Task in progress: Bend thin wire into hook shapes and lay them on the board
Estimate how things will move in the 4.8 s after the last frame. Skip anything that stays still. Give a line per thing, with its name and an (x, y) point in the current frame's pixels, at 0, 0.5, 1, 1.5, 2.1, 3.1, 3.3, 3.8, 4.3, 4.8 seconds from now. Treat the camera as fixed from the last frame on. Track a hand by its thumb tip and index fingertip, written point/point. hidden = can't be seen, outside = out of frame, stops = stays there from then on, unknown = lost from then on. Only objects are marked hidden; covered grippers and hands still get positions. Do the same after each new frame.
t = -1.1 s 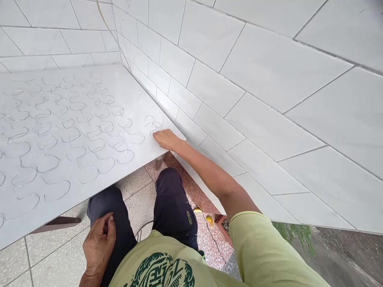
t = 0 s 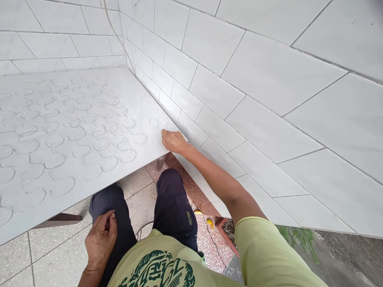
thin wire hook: (163, 136) (167, 137) (144, 174) (128, 184) (125, 195) (127, 204) (125, 200) (124, 207) (134, 205) (112, 206)
left hand: (113, 216)/(113, 211) (113, 217)/(113, 211) (122, 189)/(129, 186) (121, 186)/(128, 192) (107, 190)/(121, 200) (115, 192)/(118, 213) (113, 192)/(117, 212) (117, 191)/(119, 211) (134, 212)/(139, 201) (114, 210)/(126, 212)
right hand: (165, 138)/(164, 136) (166, 136)/(168, 133) (147, 173)/(150, 172) (136, 188)/(141, 187) (137, 193)/(132, 185) (149, 209)/(135, 207) (148, 207)/(134, 196) (152, 217)/(135, 212) (146, 214)/(135, 205) (143, 193)/(141, 205)

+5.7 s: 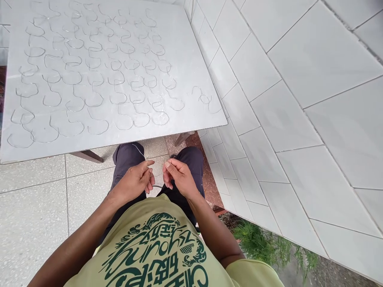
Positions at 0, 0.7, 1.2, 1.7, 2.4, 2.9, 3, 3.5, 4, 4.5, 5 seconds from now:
thin wire hook: (147, 158) (155, 175) (160, 175) (165, 181) (166, 183) (167, 183) (167, 181) (169, 183) (168, 175) (165, 180) (164, 181)
left hand: (154, 170)/(158, 164) (154, 169)/(158, 163) (157, 169)/(162, 172) (159, 179)/(163, 185) (158, 186)/(162, 191) (158, 188)/(164, 193) (159, 188)/(167, 193) (162, 189)/(167, 195) (164, 177)/(168, 177) (163, 177)/(163, 183) (162, 176)/(161, 181)
right hand: (166, 163)/(165, 172) (164, 166)/(165, 176) (173, 160)/(166, 170) (168, 165)/(163, 169) (169, 172)/(166, 177) (170, 175)/(168, 179) (171, 175)/(168, 176) (174, 165)/(172, 175) (172, 158)/(168, 163) (171, 162)/(170, 163) (171, 167)/(167, 168)

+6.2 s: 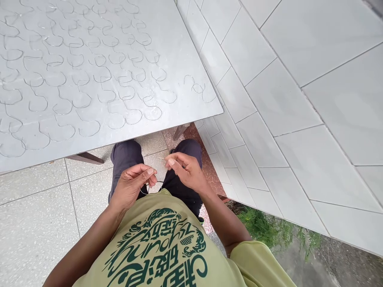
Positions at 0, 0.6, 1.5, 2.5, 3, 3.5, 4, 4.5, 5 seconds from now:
thin wire hook: (157, 179) (155, 174) (155, 173) (155, 174) (152, 175) (150, 172) (150, 170) (146, 168) (151, 171)
left hand: (154, 171)/(155, 175) (147, 167)/(154, 168) (149, 171)/(152, 166) (147, 162)/(149, 166) (145, 163)/(147, 167) (157, 176)/(157, 173) (157, 176)/(158, 174) (147, 173)/(149, 175) (146, 174)/(146, 179)
right hand: (169, 162)/(165, 164) (162, 167)/(162, 178) (161, 169)/(164, 179) (164, 173)/(166, 181) (162, 180)/(163, 184) (162, 175)/(166, 181) stops

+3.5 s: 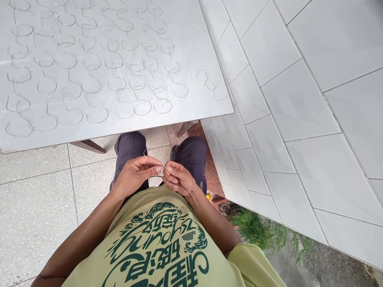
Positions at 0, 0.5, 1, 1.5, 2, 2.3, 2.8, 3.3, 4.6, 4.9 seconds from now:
thin wire hook: (156, 164) (155, 162) (152, 160) (156, 164) (154, 160) (161, 164) (168, 154) (194, 87) (181, 101) (181, 101)
left hand: (162, 169)/(162, 166) (162, 169)/(163, 167) (153, 165)/(154, 167) (151, 166)/(151, 171) (148, 153)/(152, 158) (156, 167)/(156, 167) (152, 158)/(153, 156) (129, 160)/(130, 156) (129, 158)/(131, 154) (131, 157)/(132, 153)
right hand: (168, 168)/(170, 175) (166, 170)/(168, 175) (166, 169)/(169, 175) (166, 169)/(170, 176) (166, 167)/(170, 174) (168, 162)/(171, 169) (172, 153)/(173, 159) (199, 75)/(199, 87) (215, 93)/(214, 100) (224, 103)/(221, 107)

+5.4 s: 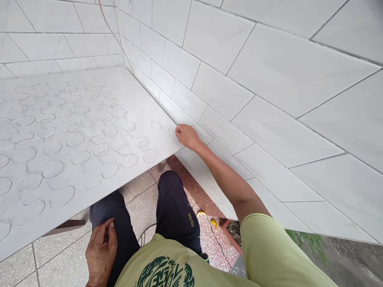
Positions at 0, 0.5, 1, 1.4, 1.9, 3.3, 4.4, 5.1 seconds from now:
thin wire hook: (159, 126) (159, 126) (170, 127) (173, 123) (139, 192) (124, 213) (132, 206) (134, 206)
left hand: (112, 226)/(112, 220) (112, 226)/(113, 220) (112, 226)/(113, 221) (115, 223)/(116, 218) (136, 202)/(148, 199) (132, 213)/(129, 199) (135, 217)/(134, 200) (139, 216)/(141, 203)
right hand: (179, 134)/(177, 136) (176, 130)/(172, 132) (176, 131)/(173, 133) (175, 126)/(172, 131) (151, 197)/(147, 199) (145, 214)/(143, 211) (148, 212)/(140, 211) (145, 215)/(140, 213)

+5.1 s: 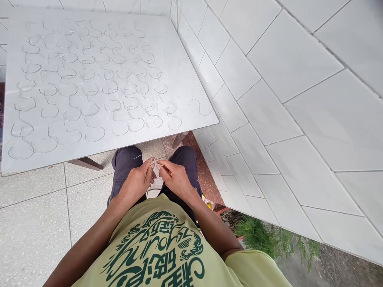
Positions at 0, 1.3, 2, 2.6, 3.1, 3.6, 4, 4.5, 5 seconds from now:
thin wire hook: (151, 159) (149, 166) (159, 170) (158, 171) (158, 170) (159, 171) (158, 170) (158, 172) (160, 177)
left hand: (154, 167)/(156, 159) (149, 168)/(157, 170) (159, 172)/(159, 175) (158, 171)/(158, 173) (157, 171)/(158, 171) (157, 174)/(159, 173) (153, 172)/(156, 169) (156, 172)/(159, 172) (159, 176)/(162, 175)
right hand: (159, 168)/(154, 166) (160, 165)/(156, 168) (163, 168)/(161, 172) (161, 166)/(161, 170) (164, 166)/(158, 165) (166, 168)/(162, 172) (166, 165)/(161, 166) (167, 167)/(158, 167) (170, 167)/(160, 169)

